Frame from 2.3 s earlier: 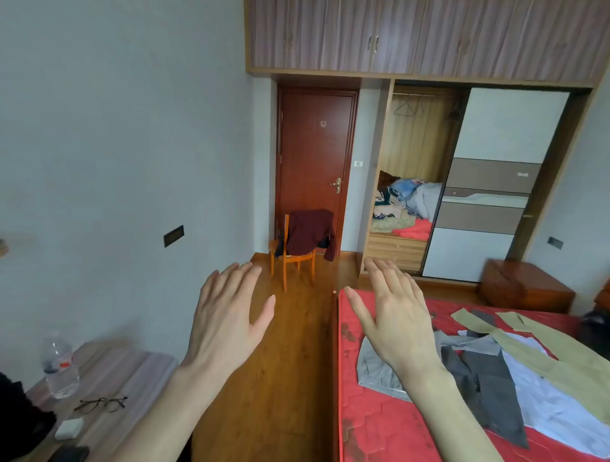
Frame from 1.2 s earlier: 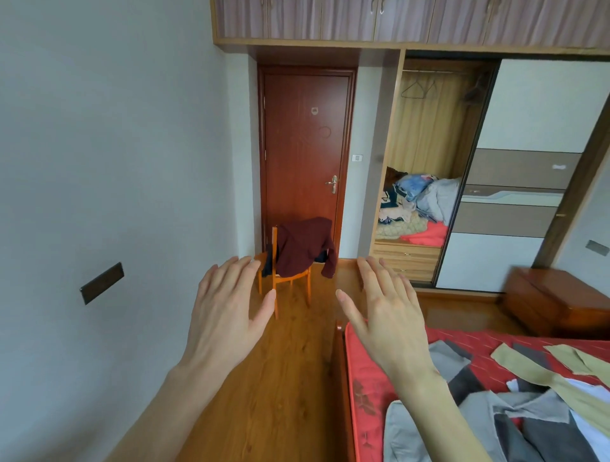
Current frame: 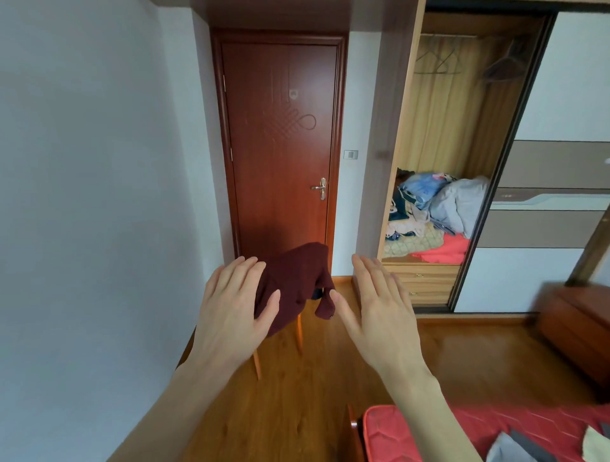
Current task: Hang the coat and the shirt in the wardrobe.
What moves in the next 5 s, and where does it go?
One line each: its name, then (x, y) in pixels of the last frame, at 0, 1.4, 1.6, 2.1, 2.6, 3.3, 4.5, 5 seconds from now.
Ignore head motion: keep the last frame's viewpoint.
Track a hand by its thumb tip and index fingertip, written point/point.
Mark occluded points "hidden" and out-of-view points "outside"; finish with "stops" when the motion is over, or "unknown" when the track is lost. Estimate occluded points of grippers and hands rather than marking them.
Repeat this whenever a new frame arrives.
maroon zip coat with black lining: (294, 281) (294, 281) (294, 281) (294, 281) (289, 280) (296, 268) (299, 243) (301, 232)
left hand: (275, 289)/(262, 268) (281, 214)/(275, 211) (278, 227)/(272, 226) (289, 260)/(280, 256) (291, 267)/(282, 259) (287, 233)/(288, 230) (287, 196)/(292, 198) (285, 189)/(287, 193)
right hand: (337, 288)/(356, 259) (301, 206)/(309, 201) (299, 217)/(305, 215) (305, 252)/(312, 252) (301, 263)/(314, 268) (291, 261)/(296, 259) (295, 202)/(293, 209) unknown

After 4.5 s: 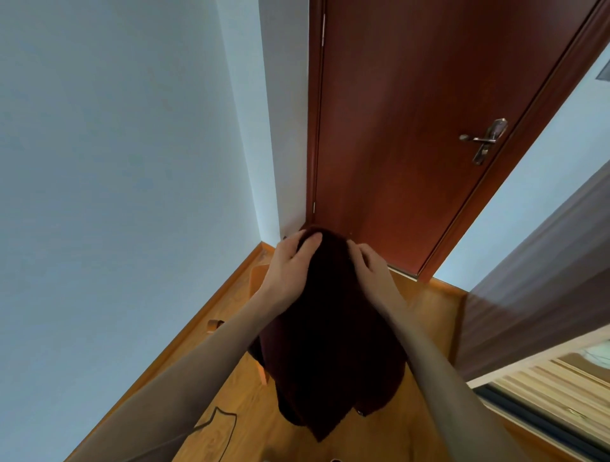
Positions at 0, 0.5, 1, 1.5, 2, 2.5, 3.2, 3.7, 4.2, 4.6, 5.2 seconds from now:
maroon zip coat with black lining: (329, 329) (349, 297) (370, 257) (387, 248) (418, 259) (499, 285) (565, 341) (491, 318) (449, 345) (502, 334) (548, 343)
left hand: (317, 231)/(333, 239) (329, 195)/(336, 204) (318, 222)/(337, 224) (347, 216)/(346, 222) (329, 204)/(338, 215) (445, 291)/(451, 251) (514, 294)/(513, 310) (515, 283)/(493, 292) (529, 298)/(529, 304) (568, 330)/(544, 343) (530, 271)/(553, 266)

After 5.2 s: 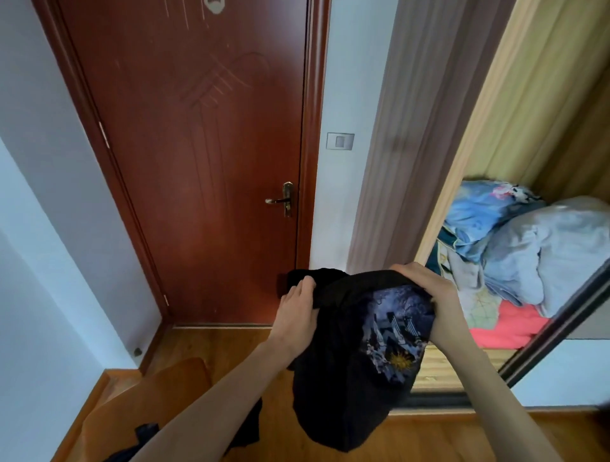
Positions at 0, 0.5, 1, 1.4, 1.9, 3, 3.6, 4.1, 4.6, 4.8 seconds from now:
maroon zip coat with black lining: (355, 352) (347, 381) (339, 399) (333, 396) (466, 393) (580, 347) (541, 268) (561, 232) (574, 208) (583, 199)
left hand: (309, 307)/(317, 298) (331, 307)/(333, 289) (329, 312)/(347, 292) (324, 299)/(343, 289) (462, 284)/(459, 285) outside (540, 191)/(537, 182) (537, 164)/(519, 172) (570, 147)/(536, 162) (566, 129)/(538, 138)
right hand: (390, 291)/(384, 279) (425, 322)/(409, 303) (352, 328)/(345, 311) (363, 308)/(371, 301) (497, 279)/(504, 280) outside (608, 244)/outside outside outside outside

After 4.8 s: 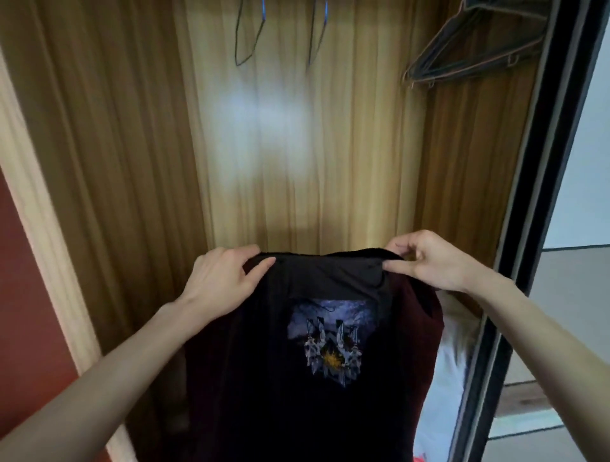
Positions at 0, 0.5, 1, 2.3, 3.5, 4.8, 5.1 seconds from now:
maroon zip coat with black lining: (315, 357) (317, 302) (275, 252) (217, 216) (236, 318) (329, 370) (319, 373)
blue wire hanger: (250, 33) (250, 33) (250, 33) (220, 12) (350, 229) (345, 300) (343, 289)
left hand: (271, 256)/(255, 266) (263, 203)/(231, 233) (252, 137)/(230, 172) (229, 139)/(217, 165) (230, 202)/(209, 223) (320, 236)/(316, 241) (329, 259)/(299, 253)
right hand: (382, 265)/(383, 269) (363, 235)/(370, 242) (323, 222)/(325, 215) (251, 25)/(243, 32) (337, 190)/(328, 199) (335, 251)/(354, 236) (337, 239)/(357, 226)

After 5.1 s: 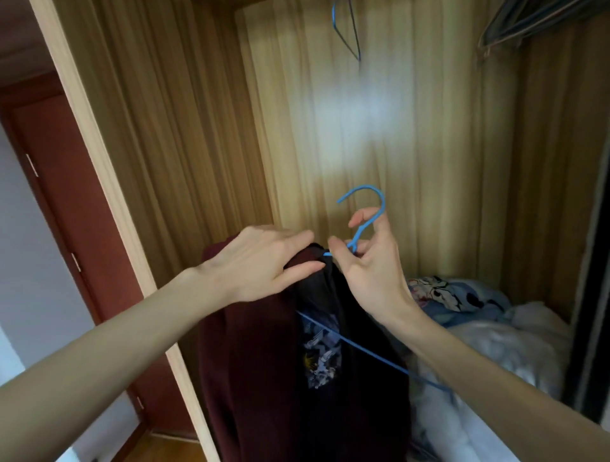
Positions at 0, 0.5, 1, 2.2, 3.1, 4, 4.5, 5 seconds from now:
maroon zip coat with black lining: (300, 367) (270, 352) (262, 365) (301, 336) (335, 338) (343, 345) (345, 336) (349, 289)
blue wire hanger: (351, 291) (303, 256) (267, 277) (282, 233) (335, 237) (321, 252) (307, 236) (317, 195)
left hand: (320, 261)/(296, 255) (267, 223)/(246, 229) (235, 247)/(217, 255) (259, 207)/(236, 217) (229, 234)/(236, 250) (306, 235)/(286, 248) (304, 215)/(291, 232) (318, 176)/(305, 195)
right hand: (335, 242)/(353, 229) (334, 316)/(332, 304) (345, 315)/(349, 301) (402, 220)/(383, 215) (382, 213)/(403, 237) (374, 225)/(379, 239) (370, 224)/(381, 221) (374, 224)/(359, 202)

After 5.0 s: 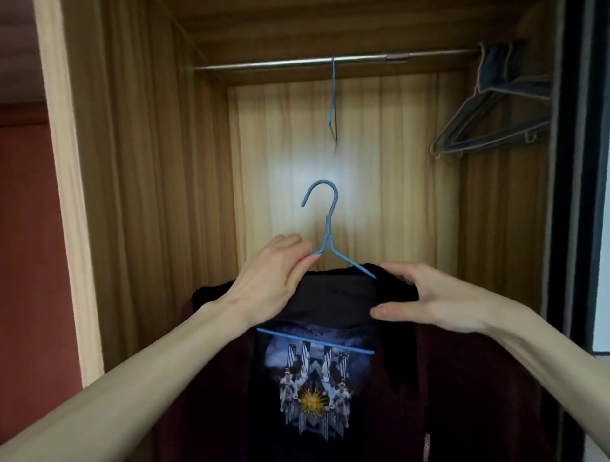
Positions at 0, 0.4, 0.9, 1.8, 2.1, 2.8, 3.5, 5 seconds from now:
maroon zip coat with black lining: (338, 376) (344, 281) (294, 235) (270, 188) (273, 193) (261, 205) (249, 258) hidden
blue wire hanger: (322, 281) (318, 179) (261, 113) (244, 94) (255, 104) (243, 108) (227, 104) hidden
left hand: (313, 255)/(298, 272) (312, 161)/(305, 175) (242, 124)/(239, 119) (222, 123)/(222, 115) (224, 133)/(226, 122) (223, 135)/(225, 124) (201, 207)/(202, 184) unknown
right hand: (370, 310)/(354, 285) (353, 193)/(365, 190) (288, 116)/(297, 112) (262, 84)/(270, 80) (265, 99)/(274, 97) (244, 103)/(260, 105) (242, 205)/(260, 163) unknown

